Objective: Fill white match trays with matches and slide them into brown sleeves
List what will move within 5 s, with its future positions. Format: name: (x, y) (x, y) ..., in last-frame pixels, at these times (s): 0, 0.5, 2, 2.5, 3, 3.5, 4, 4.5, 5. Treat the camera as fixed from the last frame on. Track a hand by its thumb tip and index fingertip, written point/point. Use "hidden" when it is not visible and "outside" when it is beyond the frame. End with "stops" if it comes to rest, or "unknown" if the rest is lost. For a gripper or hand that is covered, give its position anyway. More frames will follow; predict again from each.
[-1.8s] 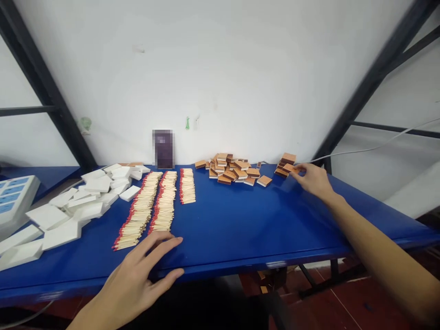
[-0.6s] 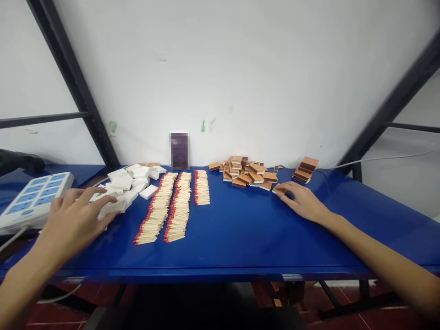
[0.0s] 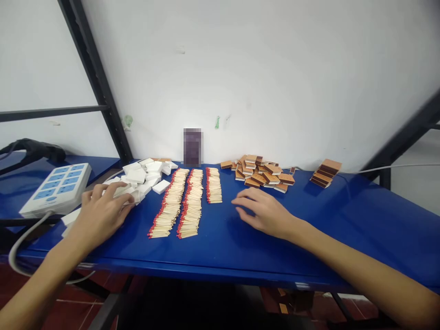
white match tray: hidden (196, 233) (218, 260) stops
brown matchbox sleeve: (283, 201) (269, 212) stops
small bunch of red-tipped matches: (214, 198) (214, 198) (213, 211) (214, 212) (214, 216) (216, 219) stops
left hand: (131, 201)/(131, 201) (185, 244)/(194, 241) (148, 213)/(151, 213) (195, 262)/(199, 251) (207, 273)/(209, 247) (206, 272)/(209, 247) (206, 271)/(209, 246) (207, 271)/(209, 247) (208, 275)/(209, 250)
right hand: (239, 209)/(231, 206) (215, 205)/(210, 206) (219, 214)/(216, 214) (221, 217)/(221, 219) (221, 218)/(219, 218) (220, 221)/(221, 223) (219, 221)/(222, 225) stops

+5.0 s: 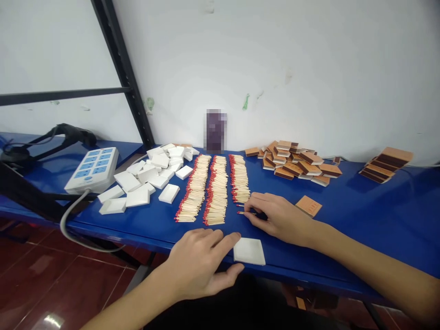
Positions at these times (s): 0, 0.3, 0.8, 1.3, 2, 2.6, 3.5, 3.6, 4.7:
right hand: (248, 212)/(250, 217) (249, 207)/(249, 209) (247, 203)/(247, 207) (250, 204)/(251, 208) (250, 206)/(252, 211) (249, 204)/(251, 209) (247, 203)/(251, 209) (248, 205)/(250, 210) (251, 206)/(254, 212)

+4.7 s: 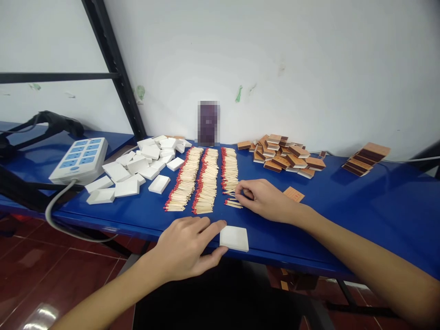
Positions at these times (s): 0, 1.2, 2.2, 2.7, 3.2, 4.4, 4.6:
right hand: (238, 196)/(242, 202) (230, 202)/(237, 204) (231, 205)/(232, 209) (231, 207)/(229, 210) (232, 210)/(229, 212) (233, 197)/(236, 203) (233, 192)/(232, 194)

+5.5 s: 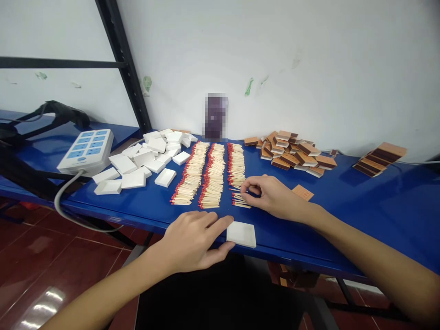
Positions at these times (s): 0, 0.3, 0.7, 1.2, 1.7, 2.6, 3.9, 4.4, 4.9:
right hand: (243, 195)/(246, 199) (242, 189)/(244, 189) (239, 188)/(241, 193) (241, 194)/(243, 201) (240, 186)/(238, 189) (242, 187)/(243, 190) (241, 186)/(239, 188) (243, 186)/(242, 190) (241, 186)/(239, 188)

